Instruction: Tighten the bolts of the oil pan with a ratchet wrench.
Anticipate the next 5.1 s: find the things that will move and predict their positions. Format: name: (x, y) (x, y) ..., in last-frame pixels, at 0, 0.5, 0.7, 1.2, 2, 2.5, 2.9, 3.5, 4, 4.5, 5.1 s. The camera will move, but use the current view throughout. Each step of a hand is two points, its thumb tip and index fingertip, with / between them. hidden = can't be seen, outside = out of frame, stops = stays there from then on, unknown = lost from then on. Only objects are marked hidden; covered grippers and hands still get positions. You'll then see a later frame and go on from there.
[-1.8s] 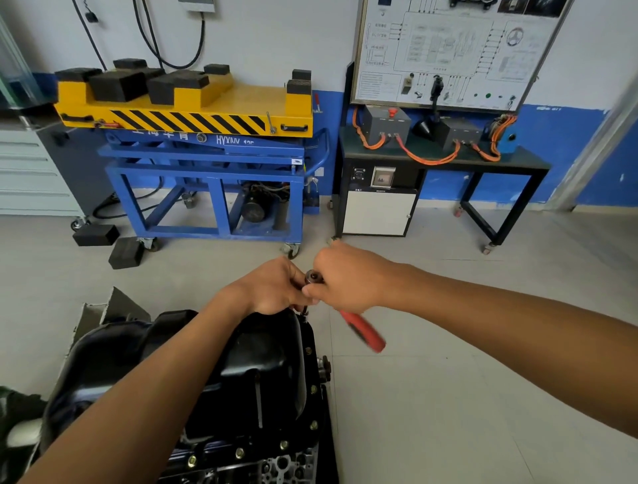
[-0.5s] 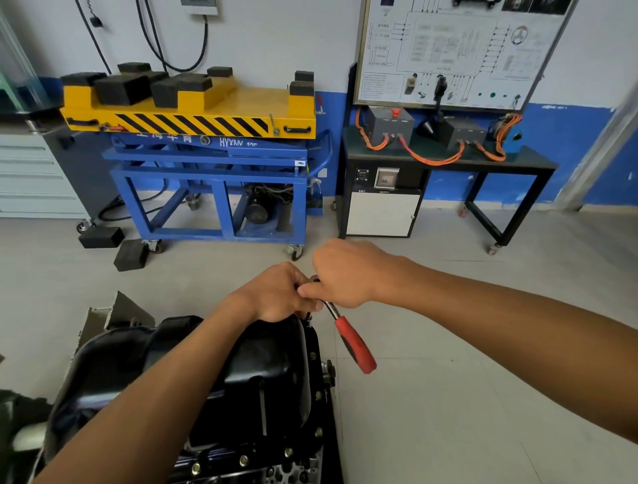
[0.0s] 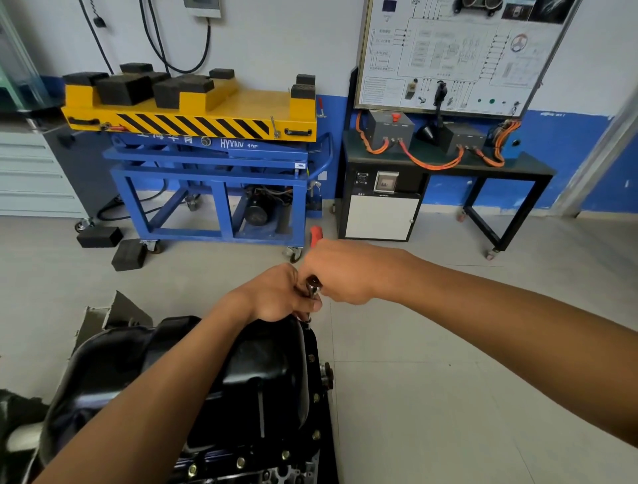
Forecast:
red-handled ratchet wrench: (313, 279) (324, 278) (331, 291) (311, 315) (340, 267) (292, 320) (347, 288) (337, 309) (315, 320) (329, 260) (343, 286)
left hand: (316, 307)/(312, 308) (318, 301)/(315, 305) (314, 300)/(308, 307) (299, 305)/(300, 310) (310, 302)/(308, 305) (292, 299)/(299, 305) (310, 306)/(315, 308) (312, 303)/(309, 309) (302, 308)/(305, 311) (316, 309)/(320, 311) (314, 300)/(310, 305)
right hand: (327, 281)/(317, 289) (322, 297)/(344, 285) (319, 315)/(349, 307) (307, 348)/(325, 342) (356, 267)/(363, 267) (265, 344)/(313, 358) (366, 303)/(392, 294) (342, 334)/(373, 336) (303, 356)/(341, 357) (348, 249)/(341, 251) (353, 298)/(381, 294)

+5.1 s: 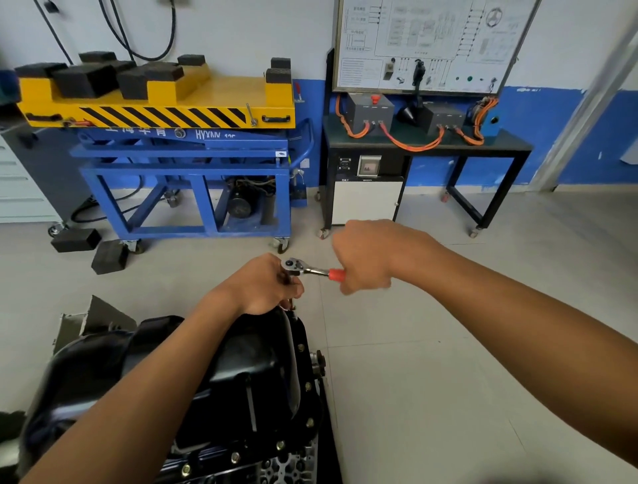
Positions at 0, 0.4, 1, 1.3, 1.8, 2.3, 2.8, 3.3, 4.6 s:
red-handled ratchet wrench: (328, 273) (266, 332) (326, 260) (312, 247) (289, 312) (298, 308) (329, 259) (309, 247) (302, 249)
left hand: (299, 290)/(296, 295) (272, 292)/(291, 299) (304, 295)/(300, 297) (301, 291)/(296, 294) (280, 283)/(275, 295) (280, 288)/(273, 292) (299, 289)/(284, 293) (292, 289)/(289, 296) (319, 285)/(307, 306)
right hand: (338, 285)/(366, 279) (245, 318)/(309, 325) (344, 251)/(337, 254) (327, 251)/(320, 246) (268, 331)/(321, 327) (289, 325)/(325, 324) (338, 261)/(348, 256) (315, 247)/(319, 245) (313, 246)/(310, 248)

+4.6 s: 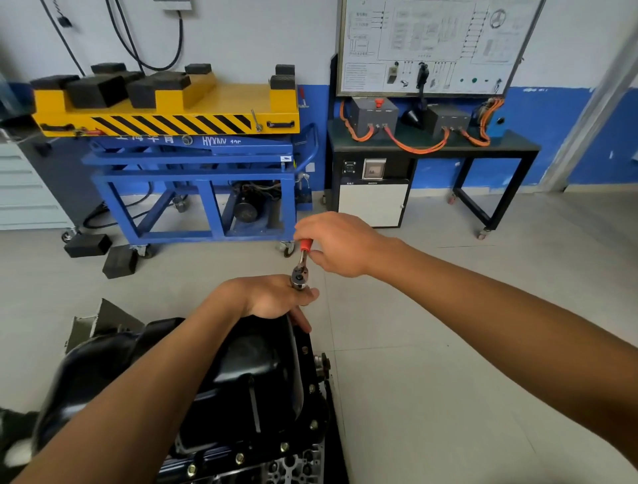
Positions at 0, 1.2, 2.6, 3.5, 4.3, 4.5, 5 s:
red-handled ratchet wrench: (304, 252) (303, 254) (305, 254) (333, 305) (331, 276) (318, 279) (319, 278)
left hand: (322, 287)/(310, 309) (320, 296)/(310, 311) (320, 294)/(306, 306) (313, 299)/(307, 311) (320, 296)/(306, 310) (312, 301)/(308, 306) (310, 299)/(307, 305)
right hand: (315, 249)/(312, 251) (331, 237)/(321, 244) (332, 241)/(324, 249) (339, 329)/(357, 324) (325, 283)/(353, 267) (299, 284)/(347, 274) (301, 286)/(338, 279)

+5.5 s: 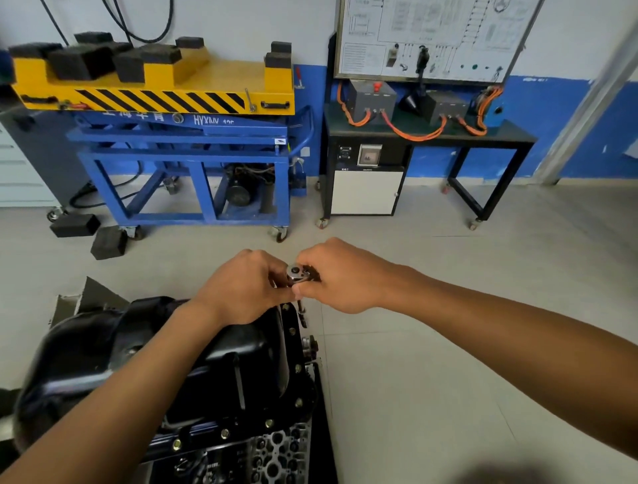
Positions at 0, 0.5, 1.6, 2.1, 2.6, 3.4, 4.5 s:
red-handled ratchet wrench: (303, 273) (302, 285) (305, 292) (296, 294) (321, 309) (323, 263) (319, 262)
left hand: (304, 292)/(292, 295) (297, 292)/(288, 296) (296, 299)/(288, 298) (300, 303)/(282, 312) (294, 296)/(280, 300) stops
right hand: (294, 286)/(310, 288) (290, 299)/(304, 301) (287, 307)/(307, 310) (307, 278)/(314, 291) (303, 331)/(330, 322) (332, 262)/(334, 244) (346, 242)/(343, 235)

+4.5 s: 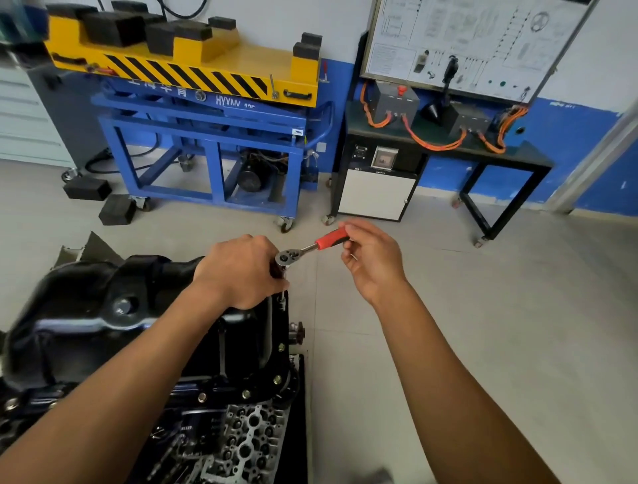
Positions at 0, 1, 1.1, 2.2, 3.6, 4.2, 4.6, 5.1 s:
red-handled ratchet wrench: (316, 245) (326, 270) (322, 254) (286, 305) (334, 278) (293, 240) (325, 288) (294, 254)
right hand: (345, 230)/(343, 223) (350, 275)/(358, 269) (345, 246)/(349, 238) (266, 346)/(296, 339) (287, 272)/(306, 272) (299, 261)/(292, 255) (280, 261)/(312, 276) (302, 258)/(306, 258)

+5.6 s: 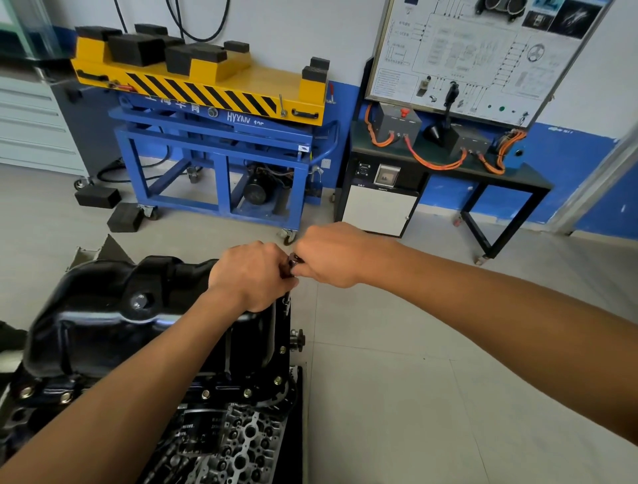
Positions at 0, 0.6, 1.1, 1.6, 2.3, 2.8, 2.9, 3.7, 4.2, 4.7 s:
red-handled ratchet wrench: (296, 259) (296, 261) (349, 292) (347, 289) (277, 288) (265, 268) (262, 258) (261, 282) (258, 260) (287, 310)
left hand: (297, 272)/(281, 277) (298, 275)/(282, 277) (302, 271)/(286, 275) (303, 270)/(288, 275) (277, 258)/(288, 258) (249, 274)/(264, 265) (246, 262)/(261, 254) (242, 301)/(265, 277) (237, 264)/(245, 247) (302, 368)/(282, 323)
right hand: (292, 268)/(317, 269) (294, 271)/(309, 269) (294, 266)/(323, 277) (298, 267)/(320, 268) (279, 260)/(282, 269) (310, 244)/(290, 287) (315, 253)/(291, 290) (297, 273)/(292, 289) (297, 265)/(288, 294) (292, 257)/(284, 286)

